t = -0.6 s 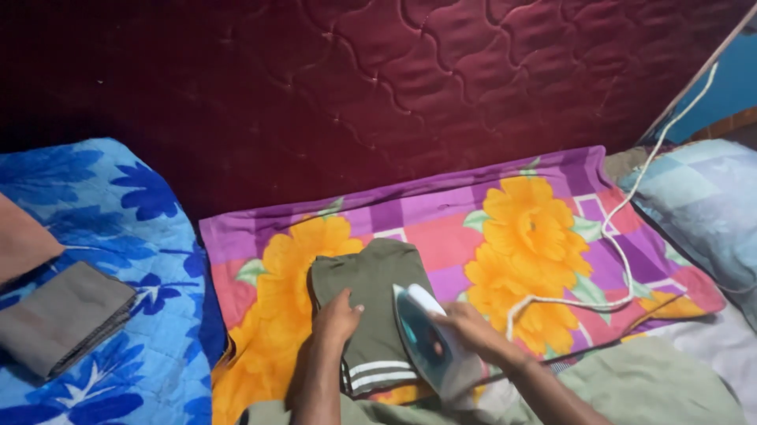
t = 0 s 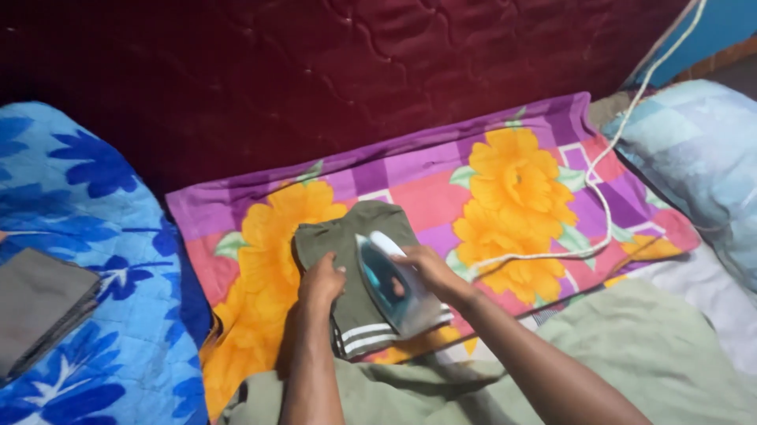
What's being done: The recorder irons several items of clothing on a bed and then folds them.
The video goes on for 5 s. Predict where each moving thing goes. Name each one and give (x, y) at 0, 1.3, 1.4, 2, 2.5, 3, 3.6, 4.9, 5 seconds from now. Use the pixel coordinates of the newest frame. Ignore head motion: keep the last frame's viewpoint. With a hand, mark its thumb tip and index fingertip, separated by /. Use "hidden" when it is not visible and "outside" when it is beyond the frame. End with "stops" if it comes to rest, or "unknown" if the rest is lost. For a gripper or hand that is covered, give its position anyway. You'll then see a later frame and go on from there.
white and teal clothes iron: (396, 284) (383, 303) (404, 327) (556, 186) (529, 193) (533, 192) (551, 194) (536, 183) (532, 179)
olive green shorts with white stripes: (361, 277) (361, 277) (361, 277) (361, 277) (351, 283) (365, 270) (449, 282) (425, 261) (425, 257)
left hand: (341, 271)/(329, 256) (335, 270)/(322, 249) (335, 268)/(322, 249) (414, 284)/(387, 258) (430, 296)/(430, 289) (419, 274)/(423, 268) (477, 261)/(491, 247) (383, 312)/(376, 282) (381, 317)/(376, 284)
right hand: (394, 256)/(391, 270) (383, 273)/(381, 285) (403, 301)/(400, 311) (531, 223)/(530, 205) (508, 225)/(520, 210) (507, 225)/(520, 210) (484, 244)/(478, 209) (508, 204)/(516, 208) (509, 192)/(511, 192)

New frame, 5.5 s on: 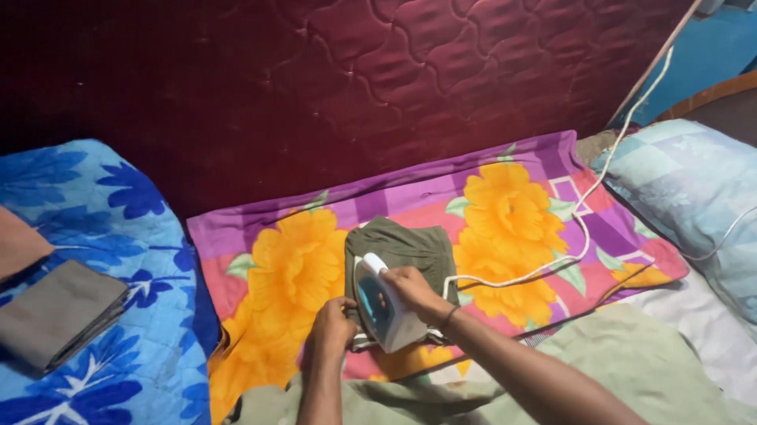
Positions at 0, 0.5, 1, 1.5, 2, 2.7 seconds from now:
white and teal clothes iron: (384, 302) (394, 314) (402, 323) (407, 317) (418, 334) (536, 241)
left hand: (354, 326)/(351, 304) (346, 326)/(351, 303) (346, 327)/(354, 301) (347, 329)/(354, 303) (352, 328)/(357, 299) (352, 340)/(370, 309)
right hand: (383, 271)/(381, 288) (393, 283)/(391, 303) (393, 309)/(401, 280) (399, 303)/(398, 280) (410, 321)/(403, 301) (523, 261)/(523, 248)

